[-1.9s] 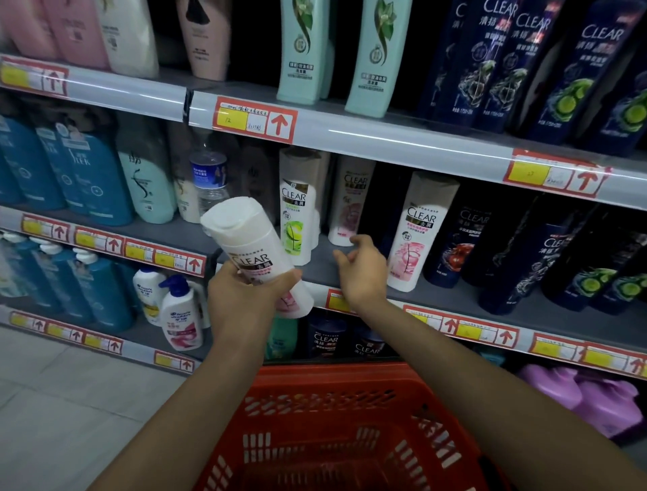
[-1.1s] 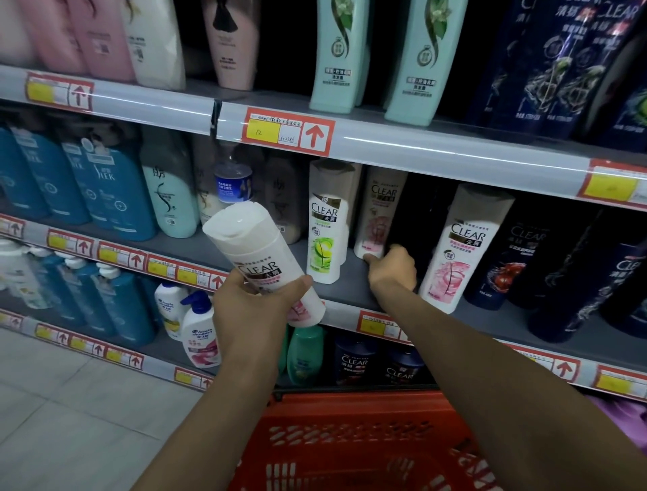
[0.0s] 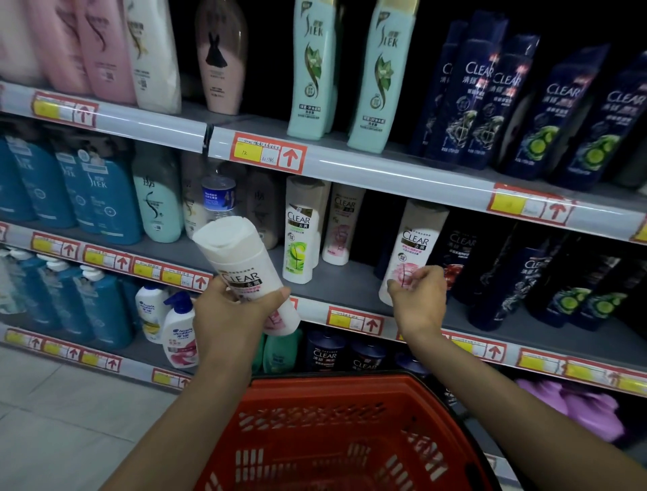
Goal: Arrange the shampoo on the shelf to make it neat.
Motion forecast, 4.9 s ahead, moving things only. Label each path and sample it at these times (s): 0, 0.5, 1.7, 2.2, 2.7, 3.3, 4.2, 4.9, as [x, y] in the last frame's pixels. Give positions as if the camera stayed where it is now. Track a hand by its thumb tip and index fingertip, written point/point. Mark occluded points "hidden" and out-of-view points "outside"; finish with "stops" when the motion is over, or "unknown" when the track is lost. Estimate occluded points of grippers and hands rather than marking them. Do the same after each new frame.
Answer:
white Clear bottle with pink label: [249, 276] [250, 278] [254, 273] [301, 254] [341, 257] [341, 241] stops
white Clear bottle with pink label: [412, 253] [396, 251] [339, 230] [348, 219] [348, 219] hidden hidden hidden
left hand: [288, 292]/[257, 277] [291, 294]/[263, 279] [292, 290]/[263, 274] [326, 285]/[300, 264] [365, 280]/[339, 255] [337, 289]/[339, 262] [325, 308]/[320, 270] [349, 313]/[334, 276]
right hand: [393, 282]/[412, 277] [379, 282]/[395, 276] [337, 259]/[349, 260] [348, 281]/[348, 261] [343, 287]/[343, 276] [328, 281]/[338, 274] [336, 280]/[342, 268] [375, 301]/[382, 271]

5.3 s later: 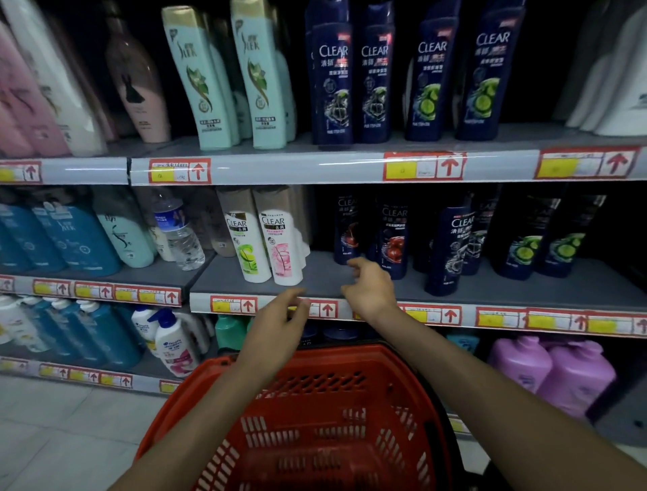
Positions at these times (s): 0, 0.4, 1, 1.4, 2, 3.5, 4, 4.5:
navy Clear bottle with red fruit: [392, 236] [392, 236] [392, 236] [392, 236] [393, 232] [345, 230] stops
left hand: [308, 299]/[307, 285] [335, 273]/[336, 255] [346, 270]/[338, 251] [348, 267]/[340, 249] [350, 273]/[360, 260] [341, 281]/[350, 241] [342, 274]/[338, 240] [363, 280]/[364, 247]
right hand: [350, 288]/[352, 260] [356, 282]/[353, 262] [349, 271]/[348, 256] [351, 266]/[358, 248] [390, 279]/[394, 264] [353, 278]/[354, 253] [351, 275]/[356, 250] [387, 264]/[396, 243]

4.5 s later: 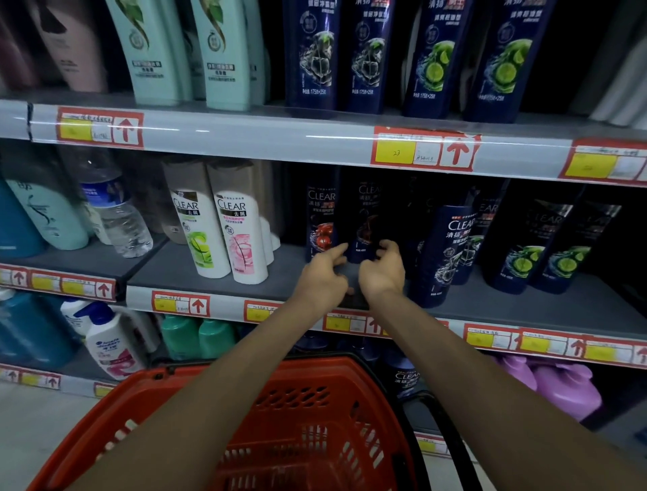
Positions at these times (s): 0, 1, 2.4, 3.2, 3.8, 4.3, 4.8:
left hand: [338, 283]/[342, 244] [357, 274]/[351, 243] [314, 275]/[320, 245] [361, 277]/[351, 258] [453, 273]/[427, 252] [450, 273]/[433, 258] [412, 286]/[427, 263]
right hand: [366, 265]/[379, 242] [362, 267]/[376, 241] [329, 269]/[325, 256] [387, 301]/[382, 281] [456, 295]/[466, 266] [426, 286]/[451, 263] [430, 289]/[457, 268]

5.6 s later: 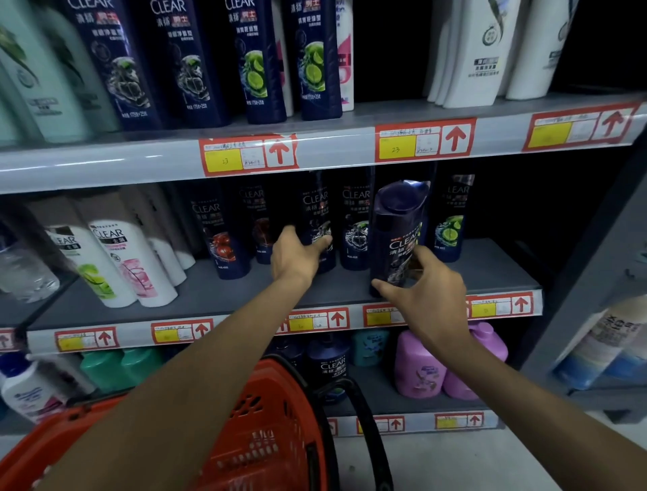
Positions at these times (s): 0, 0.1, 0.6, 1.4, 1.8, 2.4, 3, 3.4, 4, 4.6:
navy Clear bottle with charcoal picture: [396, 238] [388, 239] [384, 240] [354, 239] [367, 237] [364, 237] [361, 237] [361, 238] [321, 238] [281, 243]
navy Clear bottle with charcoal picture: [316, 221] [310, 228] [284, 240] [289, 236] [311, 221] stops
left hand: [330, 232]/[302, 233] [322, 241]/[300, 237] [296, 257]/[281, 242] [297, 258]/[279, 244] [318, 235]/[294, 235] [314, 246]/[297, 245] [316, 246]/[300, 244] [316, 246]/[300, 243] [312, 252]/[312, 236] [290, 249]/[281, 231]
right hand: [375, 281]/[397, 256] [370, 282]/[392, 254] [357, 278]/[382, 262] [332, 275]/[356, 267] [346, 273]/[367, 263] [346, 273]/[366, 261] [344, 272]/[364, 261] [343, 272]/[363, 260] [305, 282]/[332, 262] [349, 260]/[369, 257]

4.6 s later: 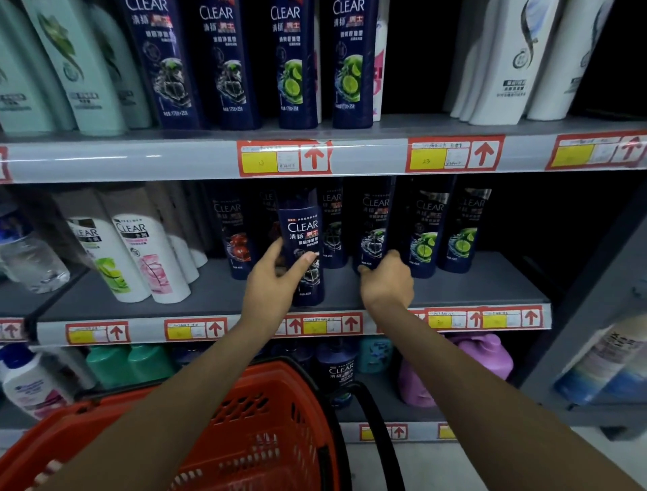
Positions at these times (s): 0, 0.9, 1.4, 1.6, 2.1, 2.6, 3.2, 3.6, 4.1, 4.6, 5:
navy Clear bottle with charcoal picture: [302, 246] [301, 248] [302, 247] [301, 248] [306, 247] [326, 236] stops
left hand: [312, 252]/[302, 234] [310, 253]/[302, 237] [309, 255]/[300, 236] [310, 256]/[299, 238] [316, 286]/[305, 264] [331, 273]/[311, 269] [327, 261]/[314, 257] [323, 268]/[312, 262] [331, 297]/[325, 283] [427, 264]/[398, 242] [397, 278]/[397, 263]
right hand: [364, 266]/[384, 264] [359, 261]/[380, 257] [336, 253]/[346, 269] [340, 256]/[346, 271] [360, 267]/[356, 264] [335, 276]/[346, 269] [335, 267]/[347, 262] [335, 267]/[346, 261] [368, 286]/[357, 278] [455, 291]/[443, 276] [435, 286]/[433, 266]

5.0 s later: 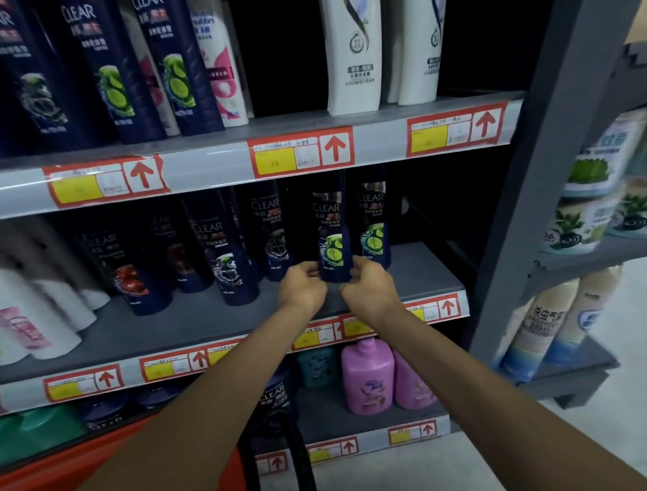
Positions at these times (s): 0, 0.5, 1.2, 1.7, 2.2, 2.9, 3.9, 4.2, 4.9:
left hand: [317, 286]/[318, 270] [311, 282]/[316, 263] [314, 274]/[316, 262] [314, 276]/[315, 263] [317, 286]/[330, 273] [372, 283]/[352, 251] [357, 278]/[356, 255] [336, 265]/[321, 272] [330, 279]/[325, 281]
right hand: [346, 291]/[347, 269] [349, 291]/[347, 266] [345, 284]/[345, 261] [342, 284]/[344, 260] [366, 271]/[363, 261] [391, 266]/[393, 246] [378, 259]/[384, 243] [374, 260]/[388, 247] [376, 266]/[382, 259]

